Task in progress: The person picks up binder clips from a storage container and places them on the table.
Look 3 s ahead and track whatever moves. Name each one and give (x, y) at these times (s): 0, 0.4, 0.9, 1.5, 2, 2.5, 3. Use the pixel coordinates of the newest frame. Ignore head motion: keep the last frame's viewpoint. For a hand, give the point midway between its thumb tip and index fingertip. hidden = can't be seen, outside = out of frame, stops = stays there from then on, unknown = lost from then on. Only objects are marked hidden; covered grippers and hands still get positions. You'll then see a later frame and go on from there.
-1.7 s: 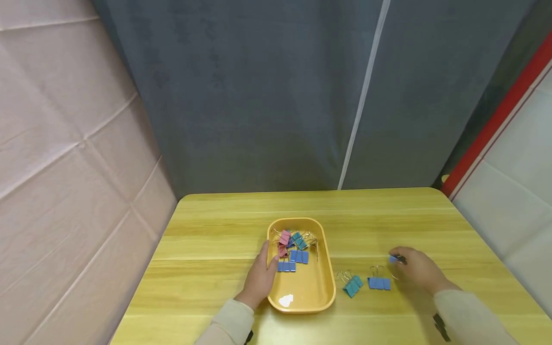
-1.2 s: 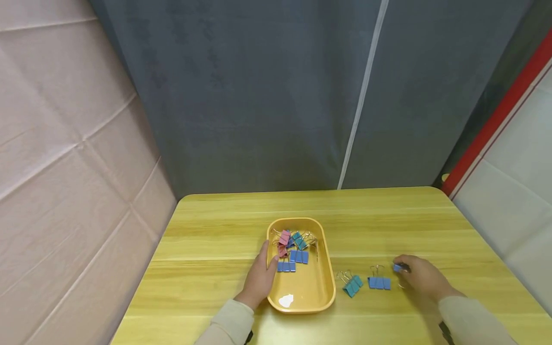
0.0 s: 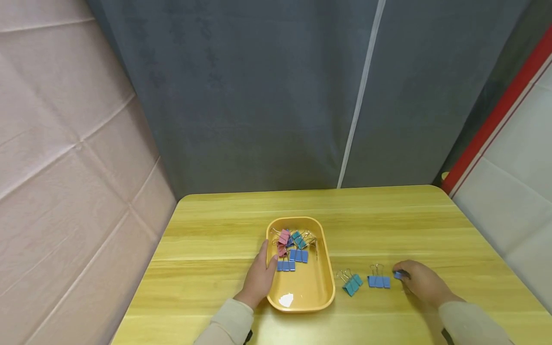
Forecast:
right hand: (400, 279) (402, 281) (401, 280) (393, 261) (370, 242) (340, 233) (316, 230)

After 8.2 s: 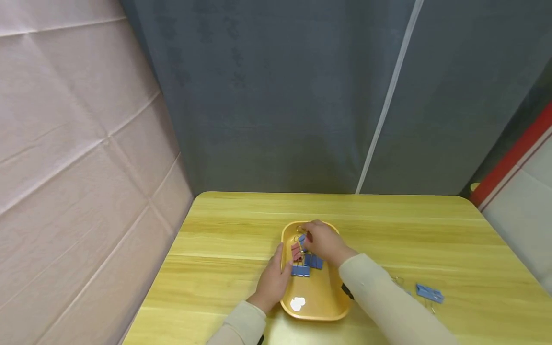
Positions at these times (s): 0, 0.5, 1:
pink binder clip: (309, 236) (319, 236) (331, 235)
right hand: (304, 237) (311, 237) (323, 235)

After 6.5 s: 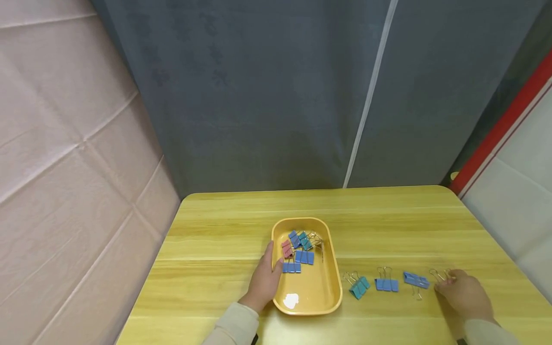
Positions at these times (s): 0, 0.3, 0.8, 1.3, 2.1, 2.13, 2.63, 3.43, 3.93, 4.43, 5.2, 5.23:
right hand: (448, 281) (448, 282) (450, 279) (456, 267) (422, 246) (420, 245) (387, 240) (346, 237) (328, 237) (319, 242) (314, 246) (313, 246)

